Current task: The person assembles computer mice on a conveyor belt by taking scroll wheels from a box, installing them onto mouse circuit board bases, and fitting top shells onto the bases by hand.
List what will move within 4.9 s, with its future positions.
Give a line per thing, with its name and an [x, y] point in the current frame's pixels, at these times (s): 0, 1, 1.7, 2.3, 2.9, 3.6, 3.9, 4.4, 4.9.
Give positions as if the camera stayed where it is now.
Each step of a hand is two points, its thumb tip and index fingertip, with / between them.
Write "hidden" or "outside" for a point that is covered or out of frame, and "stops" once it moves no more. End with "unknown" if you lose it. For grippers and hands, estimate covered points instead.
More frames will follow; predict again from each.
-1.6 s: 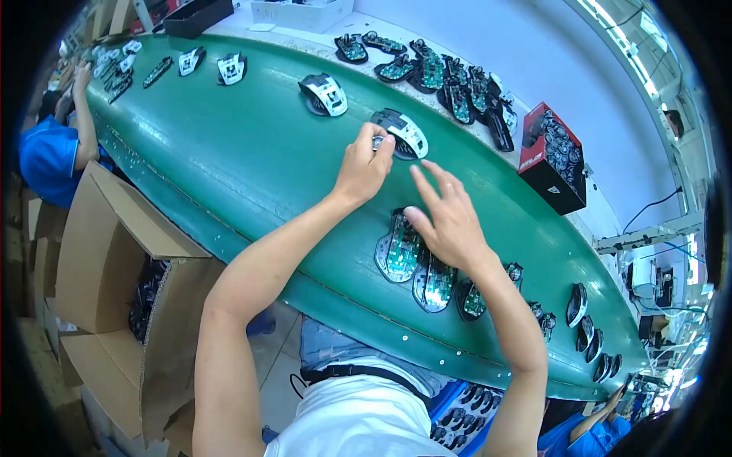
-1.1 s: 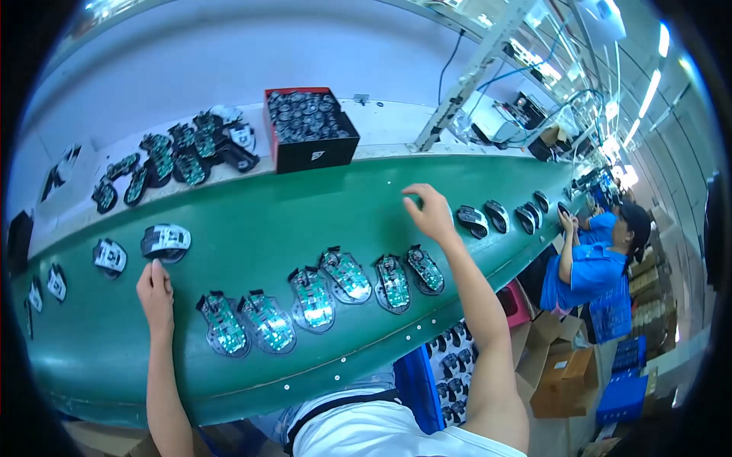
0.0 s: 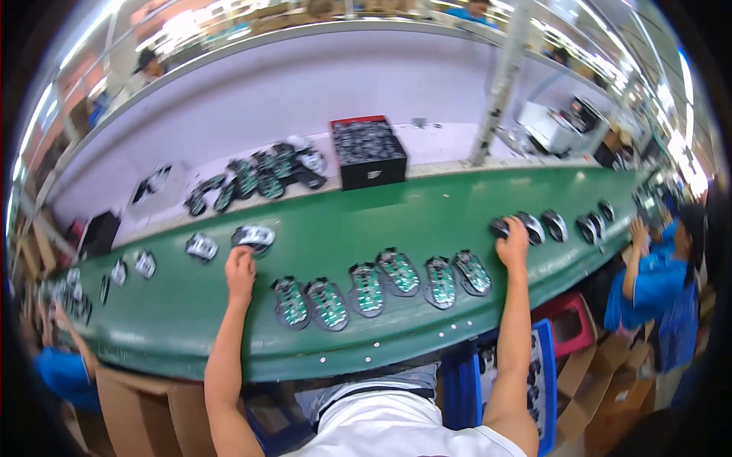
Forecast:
black and silver mouse top shell: [253, 238] [359, 216] [486, 264] [481, 252] [478, 245] [474, 236] stops
black and silver mouse top shell: [201, 247] [201, 247] [201, 247] [201, 247] [201, 247] [201, 247] [201, 247] [218, 260] [467, 268]
left hand: [249, 254]/[252, 253] [194, 267]/[197, 271] [192, 272]/[195, 275] [194, 275]/[198, 278] [195, 274]/[199, 276] [207, 262]/[210, 265] [204, 261]/[209, 263] [192, 270]/[196, 272] [192, 272]/[195, 272]
right hand: [504, 239]/[507, 218] [358, 222]/[345, 199] [481, 275]/[476, 255] [471, 221]/[469, 209] [473, 228]/[471, 219] [479, 212]/[481, 196] [322, 217]/[317, 206] [218, 271]/[208, 262] [472, 273]/[471, 251]

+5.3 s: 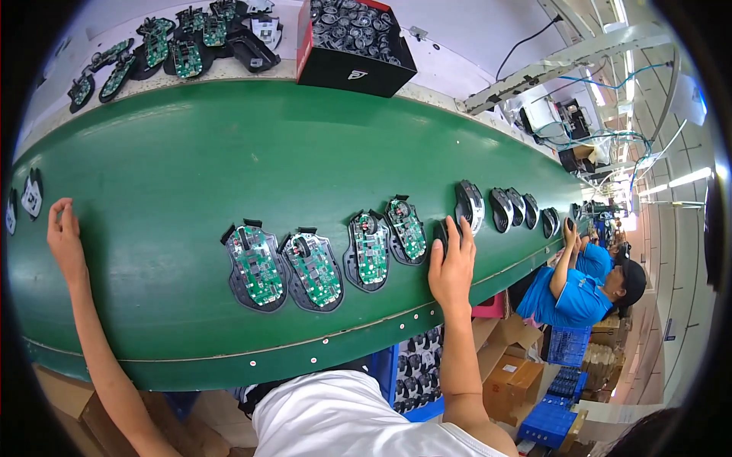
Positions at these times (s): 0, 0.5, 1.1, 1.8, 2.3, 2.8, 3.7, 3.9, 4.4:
black and silver mouse top shell: [446, 243] [447, 251] [447, 253] [458, 235] hidden hidden hidden [481, 240] [481, 240]
black and silver mouse top shell: [32, 194] [32, 194] [32, 194] [32, 194] [32, 194] [41, 188] [450, 217] stops
left hand: [66, 203]/[69, 200] [67, 203]/[71, 198] [67, 199]/[70, 191] [78, 191]/[84, 190] [90, 186]/[92, 180] [99, 187]/[95, 185] [103, 199]/[105, 198] [100, 201]/[103, 200] [96, 200]/[101, 198]
right hand: [439, 242]/[452, 219] [459, 215]/[459, 196] [454, 219]/[450, 203] [475, 200]/[466, 192] [182, 136]/[167, 117] [49, 204]/[41, 171] [448, 219]/[457, 193] [436, 219]/[440, 193] [444, 210]/[439, 188]

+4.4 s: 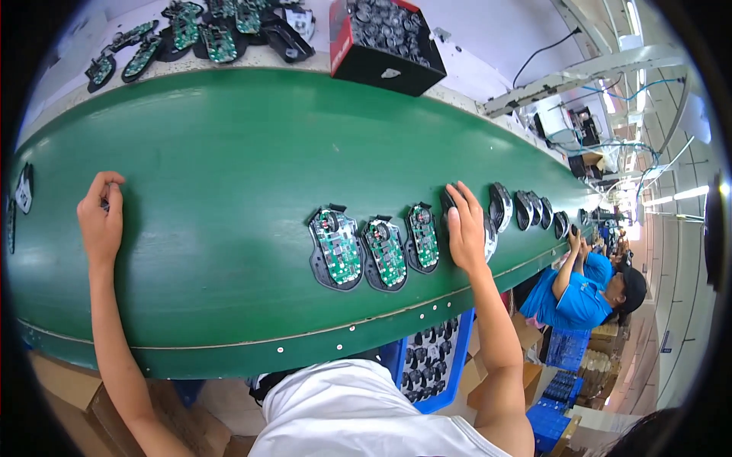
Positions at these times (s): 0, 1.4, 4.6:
black and silver mouse top shell: [455, 217] [457, 227] [486, 230]
left hand: [111, 184]/[115, 182] [66, 184]/[70, 179] unknown
right hand: [455, 211]/[452, 189] [444, 238]/[472, 213] [493, 244]/[499, 239]

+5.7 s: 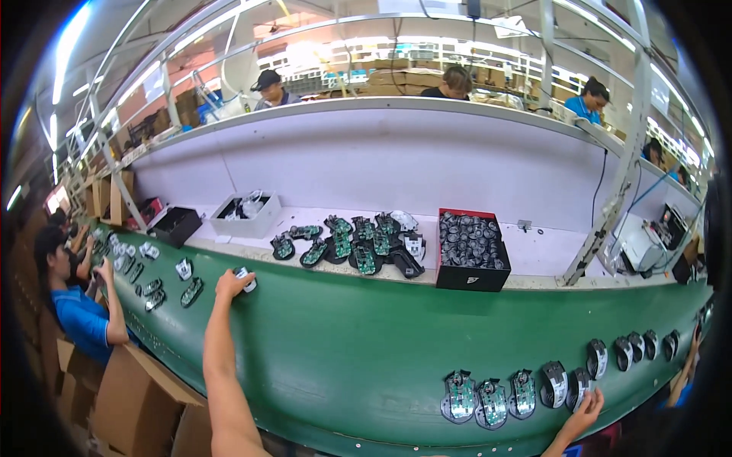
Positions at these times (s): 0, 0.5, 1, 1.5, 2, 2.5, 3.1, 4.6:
black and silver mouse top shell: [244, 280] [417, 375] [391, 411] [540, 385] [542, 384] [543, 384] [544, 386] [551, 396]
left hand: [254, 276]/[233, 275] [349, 308]/[337, 318] [348, 318]/[338, 324] [350, 320]/[339, 326] [353, 323]/[342, 330] [354, 324]/[342, 329] [356, 326]/[344, 332] [359, 330]/[346, 336]
right hand: [592, 396]/[598, 388] [523, 391]/[529, 368] [390, 428]/[382, 401] [531, 388]/[543, 366] [535, 387]/[546, 365] [538, 386]/[542, 365] [545, 381]/[546, 365] [552, 363]/[550, 358]

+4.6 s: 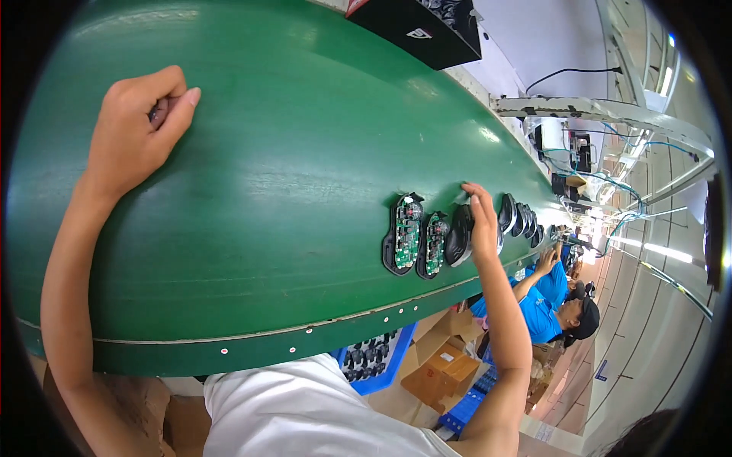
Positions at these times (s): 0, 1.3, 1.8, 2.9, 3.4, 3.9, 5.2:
black and silver mouse top shell: [460, 235] [464, 240] [478, 213] [528, 238] stops
left hand: [188, 86]/[159, 106] [186, 70]/[159, 95] [196, 68]/[169, 89] unknown
right hand: [472, 197]/[467, 187] [456, 212]/[466, 197] [472, 186]/[472, 174] [330, 284]/[324, 255] [316, 309]/[312, 305] [313, 298]/[309, 274] [297, 277]/[314, 250]

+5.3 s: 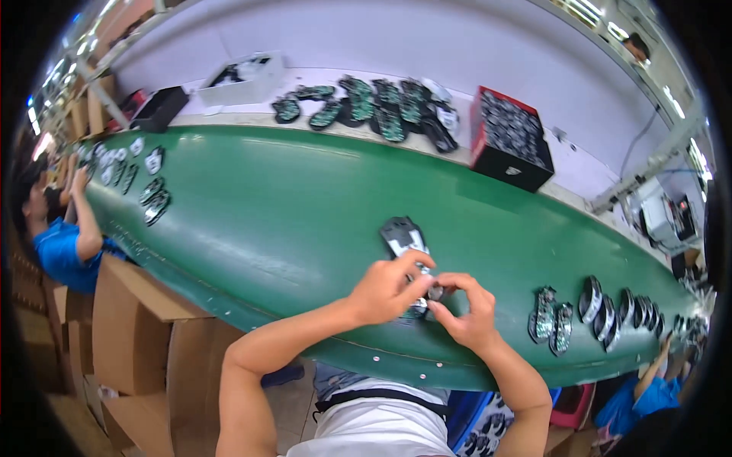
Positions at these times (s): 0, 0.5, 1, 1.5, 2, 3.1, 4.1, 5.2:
black and silver mouse top shell: [406, 241] [406, 241] [406, 241] [427, 255] [434, 251] stops
small scroll wheel: [433, 290] [444, 287] [430, 294] [435, 298] [440, 302] [445, 302] [456, 301] [454, 303]
left hand: [424, 281]/[427, 263] [433, 293]/[432, 278] [424, 293]/[420, 289] [413, 247]/[403, 246] [440, 312]/[446, 294] [433, 303]/[434, 287] [448, 290]/[440, 293] [444, 301]/[456, 300]
right hand: [429, 304]/[441, 281] [443, 294]/[443, 274] [433, 310]/[434, 281] [445, 284]/[446, 255] [466, 306]/[468, 287] [453, 304]/[460, 295] [454, 306]/[466, 292] [487, 285]/[488, 275]

